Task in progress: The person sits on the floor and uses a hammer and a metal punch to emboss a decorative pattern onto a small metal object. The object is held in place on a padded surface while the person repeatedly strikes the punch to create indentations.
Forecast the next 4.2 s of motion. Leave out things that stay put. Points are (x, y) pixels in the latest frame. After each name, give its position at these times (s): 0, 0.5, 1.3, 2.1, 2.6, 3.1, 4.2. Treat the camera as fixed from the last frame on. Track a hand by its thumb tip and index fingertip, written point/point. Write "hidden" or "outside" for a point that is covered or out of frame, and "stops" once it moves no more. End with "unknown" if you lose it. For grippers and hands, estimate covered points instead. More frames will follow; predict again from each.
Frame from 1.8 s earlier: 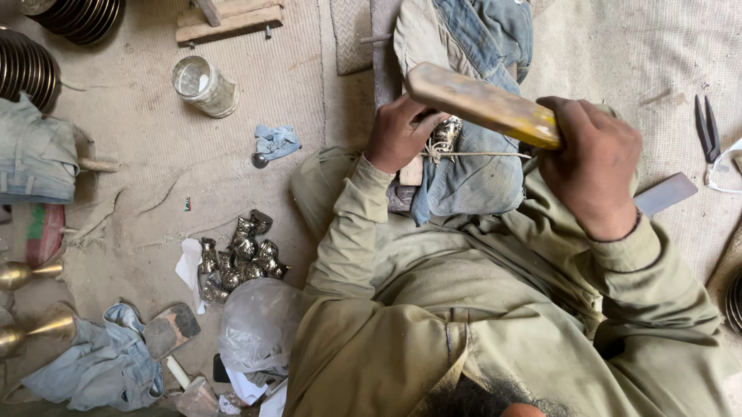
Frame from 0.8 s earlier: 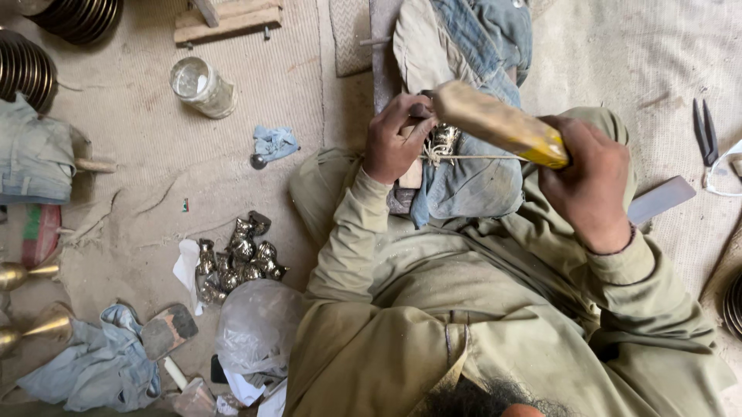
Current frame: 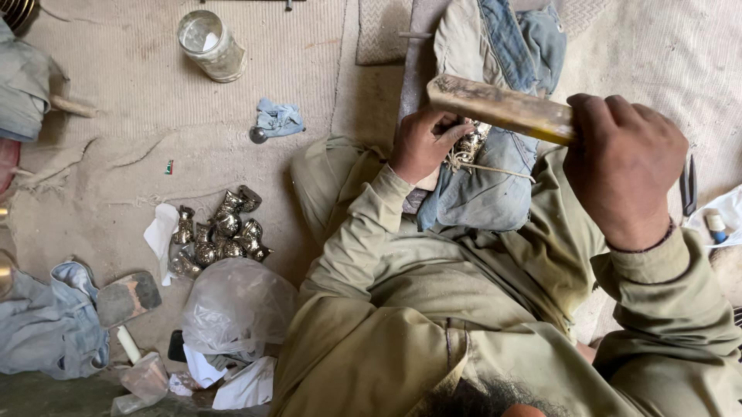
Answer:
wooden mallet stick with yellow paint: (507, 110) (507, 107) (506, 107) (522, 95) (552, 92) (523, 120) outside
dark metal punch: hidden hidden hidden (466, 111) (467, 112) (463, 118) (355, 108)
left hand: (472, 127)/(460, 112) (474, 129)/(459, 114) (475, 131)/(462, 119) (474, 133)/(468, 103) (471, 133)/(467, 109) (471, 132)/(463, 117) (373, 110)/(359, 95)
right hand: (578, 127)/(576, 117) (575, 124)/(570, 111) (581, 121)/(578, 118) (570, 129)/(568, 124) (604, 131)/(592, 116) (591, 148)/(583, 148) (723, 285)/outside

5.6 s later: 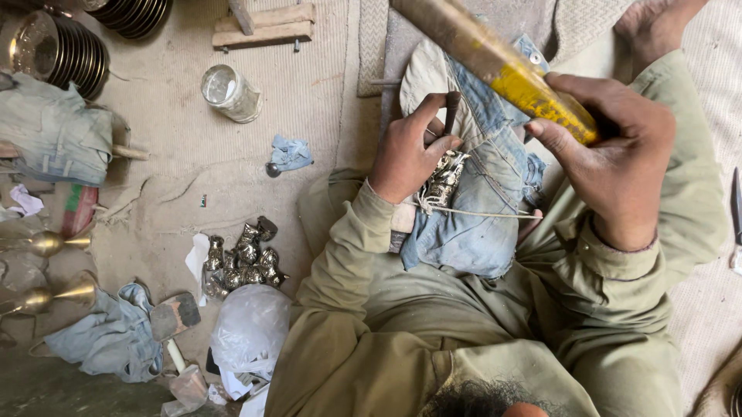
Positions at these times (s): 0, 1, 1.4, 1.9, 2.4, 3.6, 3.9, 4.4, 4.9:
wooden mallet stick with yellow paint: (499, 64) (509, 93) (508, 98) (506, 97) (513, 82) (497, 89) (507, 79) (504, 63) (500, 89)
right hand: (524, 129)/(547, 88) (539, 129)/(555, 102) (540, 137)/(555, 111) (549, 118)/(563, 101) (545, 115)/(563, 97) (546, 113)/(555, 102) (547, 115)/(559, 102) (553, 105)/(557, 95) (542, 111)/(548, 103)

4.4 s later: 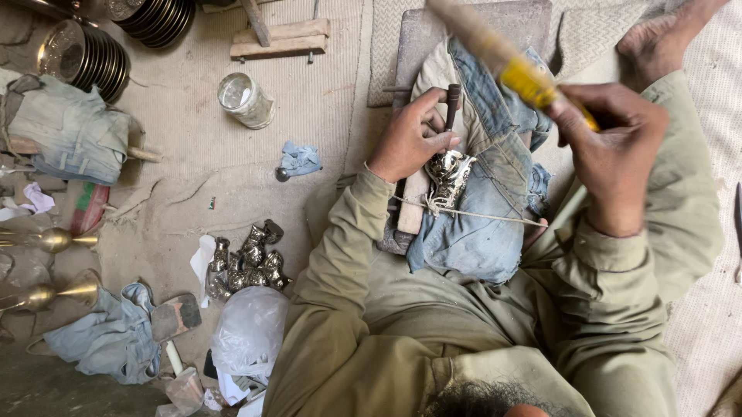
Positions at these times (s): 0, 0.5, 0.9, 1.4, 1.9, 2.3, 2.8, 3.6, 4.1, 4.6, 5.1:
wooden mallet stick with yellow paint: (510, 64) (506, 90) (503, 93) (516, 90) (507, 92) (509, 94) (517, 84) (513, 99) (519, 78) (496, 86) (505, 104)
dark metal punch: (451, 112) (454, 112) (454, 116) (455, 114) (454, 113) (458, 115) (463, 119) (460, 119) (464, 122) (461, 124) (455, 118)
left hand: (459, 139)/(456, 96) (459, 136)/(456, 90) (463, 140)/(463, 95) (461, 138)/(462, 98) (461, 137)/(462, 102) (461, 139)/(459, 93) (462, 146)/(474, 104) (465, 148)/(467, 94) (464, 149)/(469, 102) (461, 151)/(467, 98) (460, 147)/(467, 110)
right hand: (557, 103)/(562, 95) (547, 111)/(553, 102) (560, 102)/(562, 102) (559, 114)/(566, 105) (559, 112)/(567, 111) (553, 119)/(561, 113) (567, 123)/(576, 113) (564, 116)/(575, 111) (570, 107)/(577, 106) (553, 123)/(563, 115) (556, 148)/(568, 138)

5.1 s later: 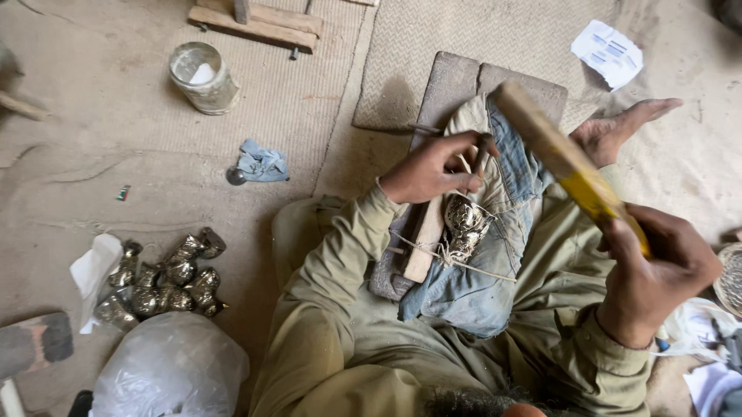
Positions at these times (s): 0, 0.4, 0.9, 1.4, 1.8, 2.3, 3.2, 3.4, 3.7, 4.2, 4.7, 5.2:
wooden mallet stick with yellow paint: (568, 164) (569, 152) (545, 151) (554, 122) (562, 119) (554, 144) (565, 125) (607, 154) (545, 224) (534, 226) (536, 215) (538, 214)
dark metal punch: (481, 159) (485, 161) (484, 162) (483, 159) (487, 157) (488, 159) (485, 156) (459, 140) (418, 154) (469, 186) (481, 189) (486, 188)
left hand: (480, 186)/(494, 155) (485, 188)/(498, 148) (485, 194)/(496, 155) (484, 187)/(497, 154) (488, 185)/(502, 152) (487, 184)/(500, 153) (489, 184)/(502, 155) (469, 156)/(468, 134) (434, 175)/(428, 147) (475, 206)/(475, 183) (483, 206)/(485, 180) (484, 205)/(485, 180)
right hand: (612, 212)/(620, 206) (628, 202)/(640, 190) (596, 175)/(605, 166) (610, 163)/(615, 159) (613, 165)/(620, 160) (607, 168)/(612, 164) (617, 173)/(625, 168) (655, 226)/(665, 215) (565, 280)/(559, 268) (558, 276)/(574, 259) (568, 277)/(589, 262) (560, 278)/(586, 265)

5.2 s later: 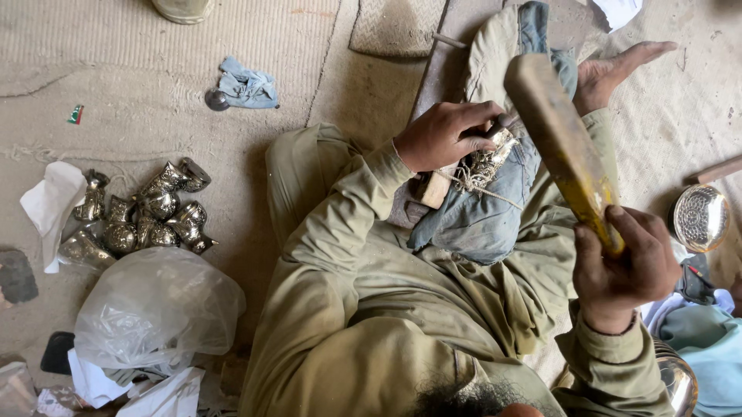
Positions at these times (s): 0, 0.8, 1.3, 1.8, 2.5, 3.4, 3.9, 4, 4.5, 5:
wooden mallet stick with yellow paint: (566, 154) (548, 159) (555, 160) (557, 165) (593, 134) (579, 128) (566, 132) (571, 136) (609, 128) (588, 136)
left hand: (493, 146)/(499, 118) (494, 146)/(501, 119) (492, 147)/(497, 119) (499, 140)/(499, 113) (499, 142)/(508, 102) (501, 141)/(506, 107) (500, 143)/(511, 106) (499, 142)/(509, 106) (497, 143)/(503, 108) (497, 144)/(500, 120)
right hand: (579, 221)/(612, 207) (571, 220)/(601, 207) (572, 219)/(605, 211) (573, 217)/(590, 208) (610, 206)/(641, 194) (601, 203)/(628, 196) (593, 205)/(619, 196) (598, 204)/(624, 195) (610, 203)/(649, 195) (599, 211)/(634, 204)

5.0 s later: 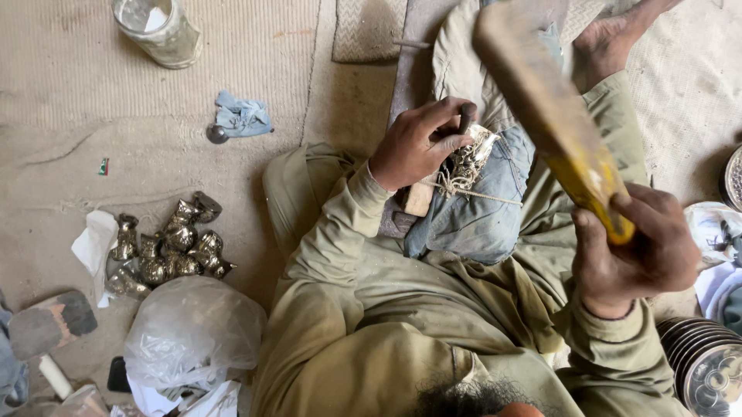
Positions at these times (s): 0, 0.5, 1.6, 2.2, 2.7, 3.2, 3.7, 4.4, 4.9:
wooden mallet stick with yellow paint: (554, 122) (719, 75) (581, 107) (615, 77) (582, 68) (612, 14) (568, 60) (576, 50) (551, 79)
dark metal punch: (466, 118) (423, 99) (493, 107) (477, 95) (475, 90) stops
left hand: (473, 139)/(473, 114) (447, 116)/(437, 95) (491, 134)/(506, 86) (488, 123)/(491, 87) (484, 121)/(484, 77) (486, 120)/(484, 71) (488, 120)/(487, 71) stops
right hand: (576, 200)/(613, 189) (648, 164)/(666, 126) (618, 155)/(632, 150) (645, 164)/(657, 159) (636, 111)/(648, 102) (663, 86)/(676, 85) (616, 107)/(631, 105) (617, 100)/(632, 96) (590, 130)/(607, 114)

